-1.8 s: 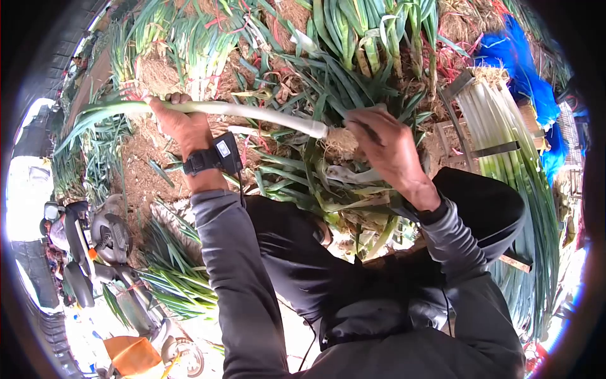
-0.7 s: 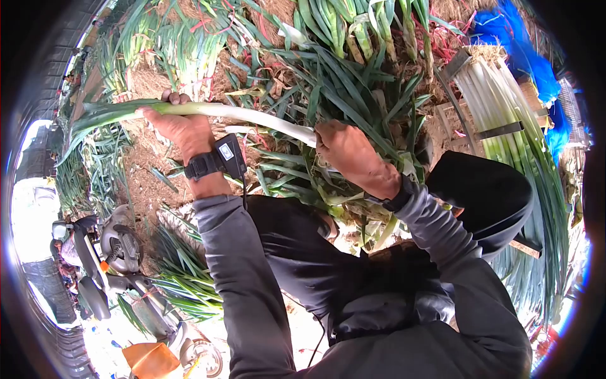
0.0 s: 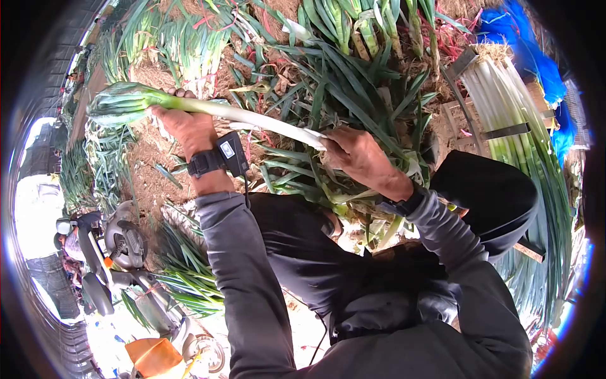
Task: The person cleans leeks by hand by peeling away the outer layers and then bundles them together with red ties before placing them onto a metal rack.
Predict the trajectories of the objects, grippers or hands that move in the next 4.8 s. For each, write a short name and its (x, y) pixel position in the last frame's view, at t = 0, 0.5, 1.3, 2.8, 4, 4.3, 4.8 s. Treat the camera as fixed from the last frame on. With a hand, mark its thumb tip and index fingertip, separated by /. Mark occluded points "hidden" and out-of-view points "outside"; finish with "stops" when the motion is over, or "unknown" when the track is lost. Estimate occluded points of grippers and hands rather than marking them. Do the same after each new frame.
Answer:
long white leek with green leaves: (197, 105) (201, 113) (194, 114) (201, 136) (192, 107) (250, 58) (298, 52)
left hand: (147, 110)/(165, 91) (157, 98)/(167, 86) (156, 90)/(161, 75) (179, 141)/(169, 143) (161, 117)/(172, 106) (208, 59)/(223, 55) (287, 52)/(283, 49)
right hand: (328, 145)/(329, 140) (327, 150)/(329, 158) (327, 172)/(324, 175) (453, 180)/(446, 152) (415, 119)/(401, 144) (335, 85)/(324, 77) (299, 57)/(314, 44)

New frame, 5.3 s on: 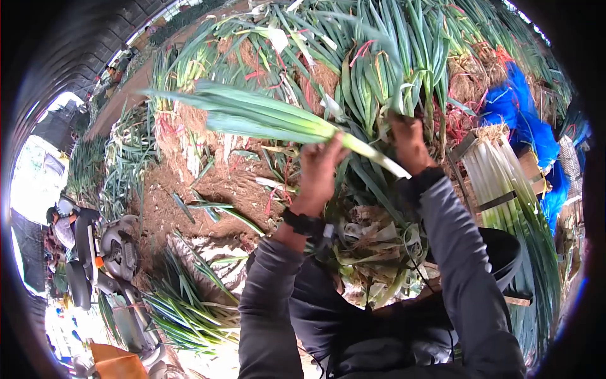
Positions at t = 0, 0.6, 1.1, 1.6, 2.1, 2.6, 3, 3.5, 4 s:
long white leek with green leaves: (343, 139) (310, 124) (363, 126) (431, 117) (575, 131) (533, 192) (522, 182) hidden hidden
left hand: (333, 134)/(332, 129) (285, 121)/(286, 122) (321, 127)/(328, 140) (327, 127)/(327, 135) (377, 178)/(363, 191) (410, 181)/(405, 183) (419, 197)/(414, 193) (402, 182)/(400, 184) (331, 221)/(320, 230)
right hand: (396, 126)/(390, 115) (349, 155)/(345, 148) (354, 126)/(354, 127) (436, 109)/(434, 112) (579, 150)/(582, 146) (525, 202)/(530, 201) (521, 193)/(526, 198) (528, 214)/(532, 214) (417, 173)/(413, 168)

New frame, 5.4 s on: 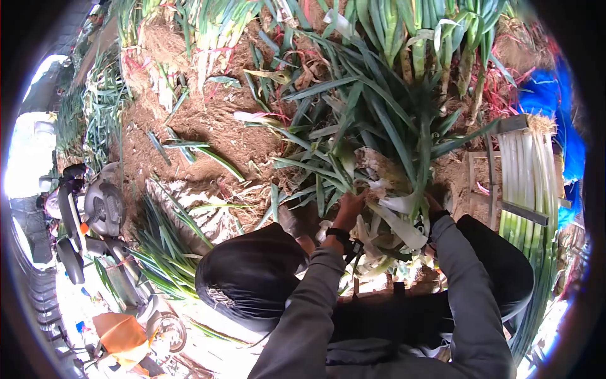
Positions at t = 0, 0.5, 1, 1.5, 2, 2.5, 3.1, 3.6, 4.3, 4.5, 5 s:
large heap of leek leaves and peelings: (374, 156) (377, 158) (380, 135) hidden hidden hidden hidden hidden hidden hidden hidden
red plastic tie: hidden hidden hidden hidden hidden (276, 103) (279, 104) (216, 140) (230, 219) (233, 249) hidden
small bunch of loose leek leaves: hidden hidden hidden hidden hidden (324, 105) (324, 105) (310, 130) (300, 154) (304, 167) (305, 163)
right hand: (417, 188)/(410, 189) (402, 195)/(399, 187) (406, 190)/(406, 175) unknown

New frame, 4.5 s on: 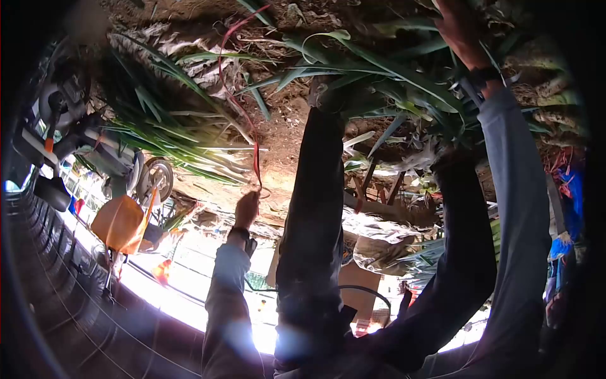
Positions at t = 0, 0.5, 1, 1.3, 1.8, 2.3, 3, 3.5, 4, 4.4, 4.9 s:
small bunch of loose leek leaves: (393, 66) (404, 74) (464, 88) (456, 80) (465, 84) (445, 84) (460, 91) (425, 80) (423, 84) (392, 89) (395, 86)
left hand: (258, 193)/(257, 199) (239, 165)/(237, 157) (395, 84)/(377, 72) (407, 82)/(390, 66) (441, 104)/(429, 82) (418, 111)/(412, 75) (440, 130)/(426, 112) (402, 112)/(402, 107) (403, 112)/(396, 105) (371, 124)/(365, 117) (380, 119)/(377, 112)
right hand: (444, 19)/outside (429, 46)/(435, 26) (469, 115)/(482, 102) (510, 116)/(509, 117) (429, 113)/(456, 106) (427, 157)/(424, 155) (466, 117)/(444, 106) (557, 128)/(552, 129) unknown

